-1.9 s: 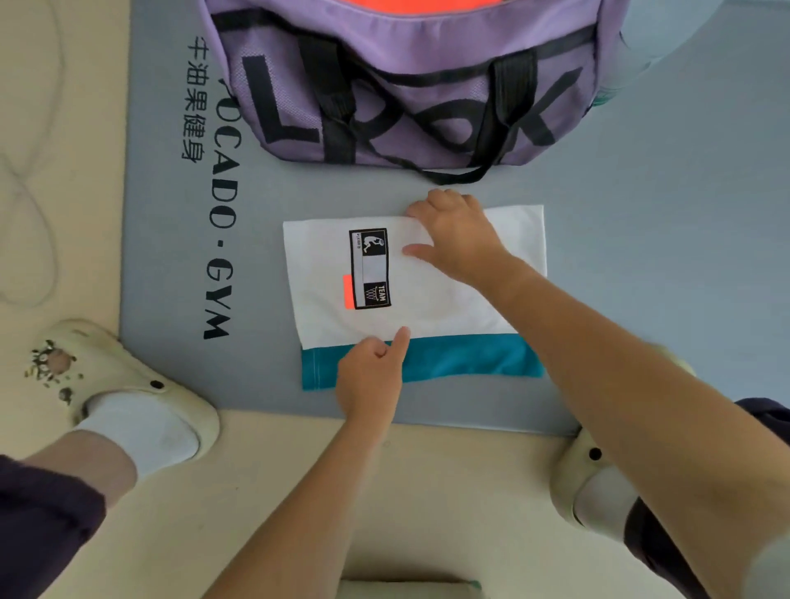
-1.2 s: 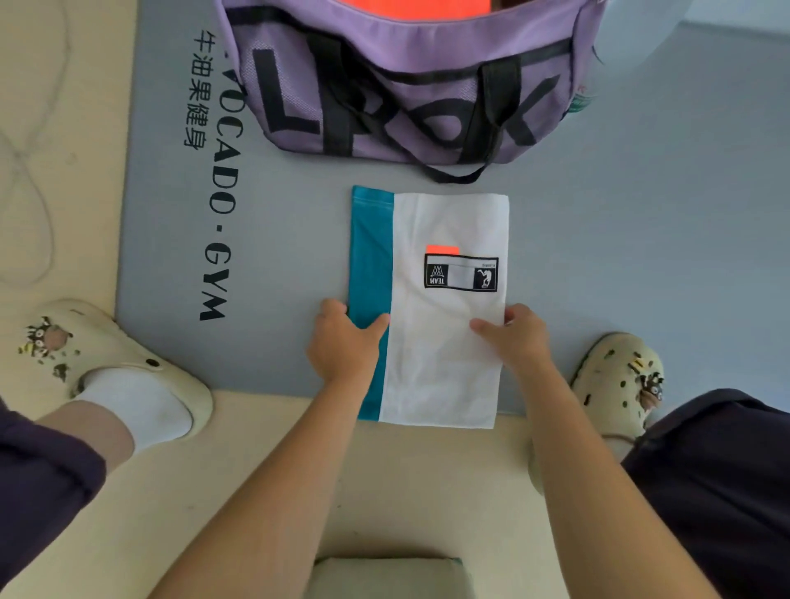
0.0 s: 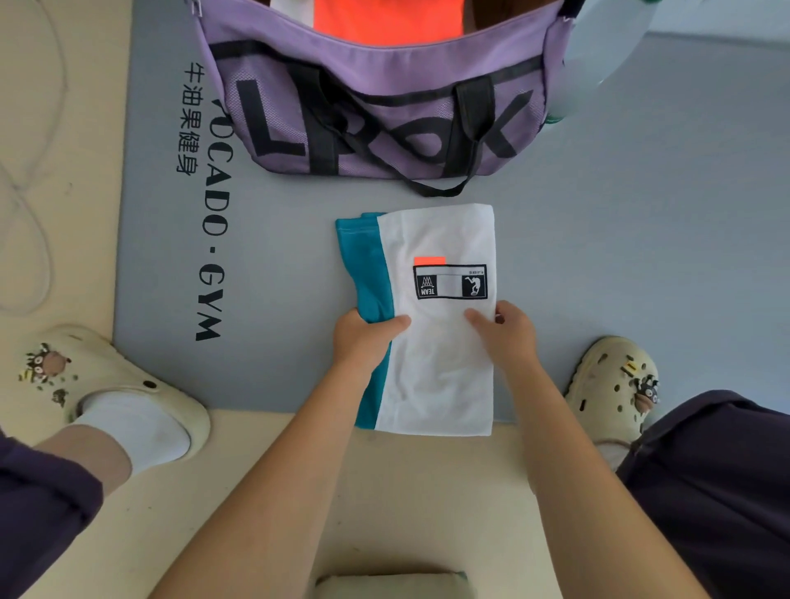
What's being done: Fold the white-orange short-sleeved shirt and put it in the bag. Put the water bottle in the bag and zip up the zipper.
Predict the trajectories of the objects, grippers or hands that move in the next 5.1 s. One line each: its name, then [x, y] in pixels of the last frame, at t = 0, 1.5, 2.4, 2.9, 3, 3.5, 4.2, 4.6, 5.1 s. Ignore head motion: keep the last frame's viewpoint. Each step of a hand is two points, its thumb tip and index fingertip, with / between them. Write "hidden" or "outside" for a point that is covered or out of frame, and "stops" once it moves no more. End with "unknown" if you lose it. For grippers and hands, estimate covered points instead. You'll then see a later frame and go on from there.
folded white and teal shirt: [426, 321] [386, 261] [361, 56] outside outside outside [298, 88] stops
purple duffel bag: [385, 89] [385, 89] [385, 89] [385, 89] [385, 89] [385, 89] [384, 62] [393, 92] [406, 165]
left hand: [407, 316]/[390, 320] [331, 244]/[334, 228] [316, 121]/[322, 93] [307, 16]/[315, 29] [317, 16]/[319, 20] [322, 1]/[281, 11] [287, 4]/[242, 42] outside [493, 12]/[447, 71]
right hand: [471, 311]/[484, 324] [489, 231]/[482, 225] [486, 101]/[473, 112] [461, 13]/[443, 41] [459, 1]/[447, 33] [434, 2]/[470, 41] [477, 47]/[532, 56] outside outside

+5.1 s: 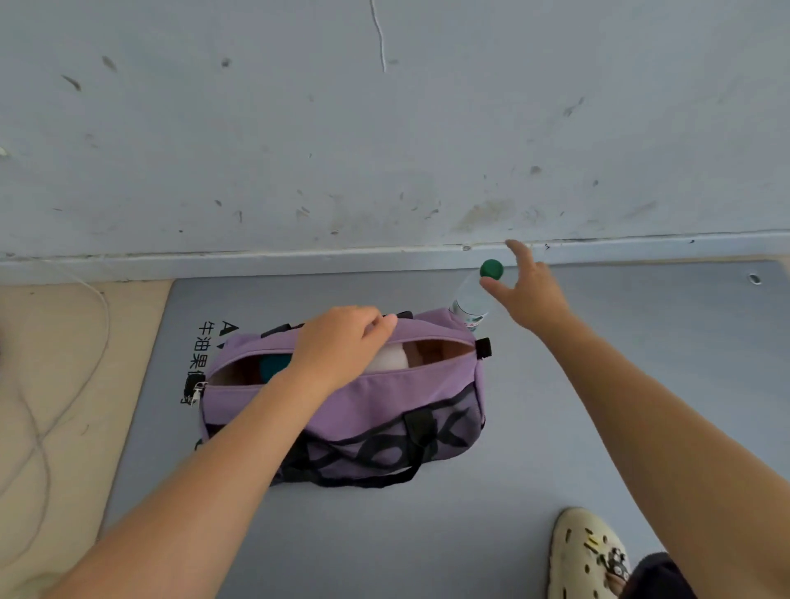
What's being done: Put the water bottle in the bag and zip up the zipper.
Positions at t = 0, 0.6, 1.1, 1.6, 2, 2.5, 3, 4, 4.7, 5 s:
purple duffel bag: [352, 398] [340, 409] [340, 409] [340, 409] [322, 415] [321, 412] [336, 403] [334, 402] [338, 402] [325, 407]
clear water bottle with green cap: [474, 300] [456, 303] [353, 426] [440, 377] [343, 360] [344, 348] [359, 363] [368, 373] [345, 445] [345, 445]
left hand: [390, 313]/[369, 343] [456, 355]/[428, 270] [358, 448]/[347, 401] [338, 451]/[337, 426] [333, 470]/[330, 468] [329, 460]/[326, 454] [300, 384]/[295, 392] [319, 432]/[327, 438] [310, 434]/[317, 452] [205, 378]/[203, 392]
right hand: [485, 279]/[508, 250] [471, 229]/[491, 216] [337, 492]/[339, 448] [402, 424]/[404, 391] [326, 393]/[321, 381] [330, 395]/[325, 373] [344, 419]/[335, 376] [355, 433]/[344, 390] [371, 398]/[374, 396] [270, 378]/[265, 378]

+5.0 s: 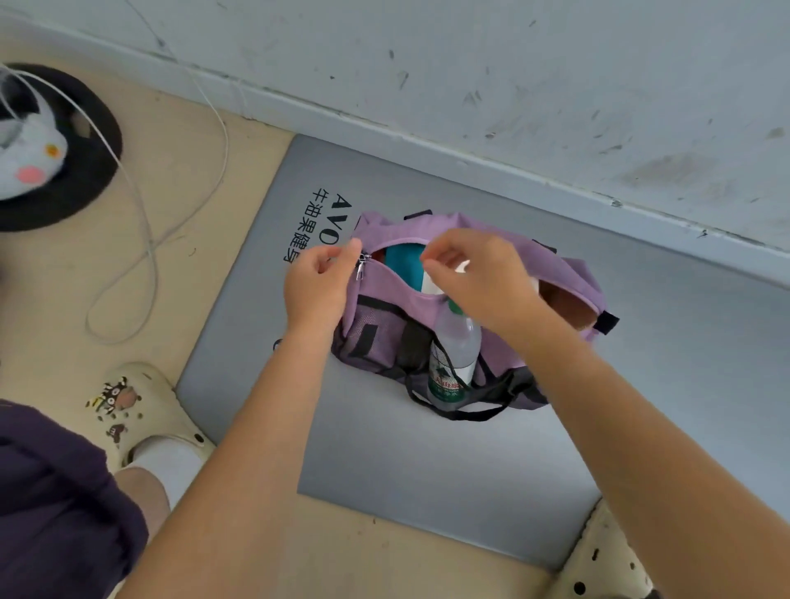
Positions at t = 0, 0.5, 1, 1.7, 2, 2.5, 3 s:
purple duffel bag: [463, 311] [435, 310] [426, 314] [426, 312] [425, 309] [464, 316] [473, 317]
left hand: [354, 241]/[347, 253] [347, 262]/[350, 263] [342, 268]/[342, 270] [344, 262]/[343, 267] [314, 258]/[313, 269] [505, 311]/[499, 281] [489, 284]/[483, 286]
right hand: [430, 262]/[423, 261] [350, 272]/[370, 256] [360, 271]/[356, 268] [370, 258]/[373, 272] [470, 278]/[491, 288] [512, 287]/[513, 303] [574, 310]/[579, 323]

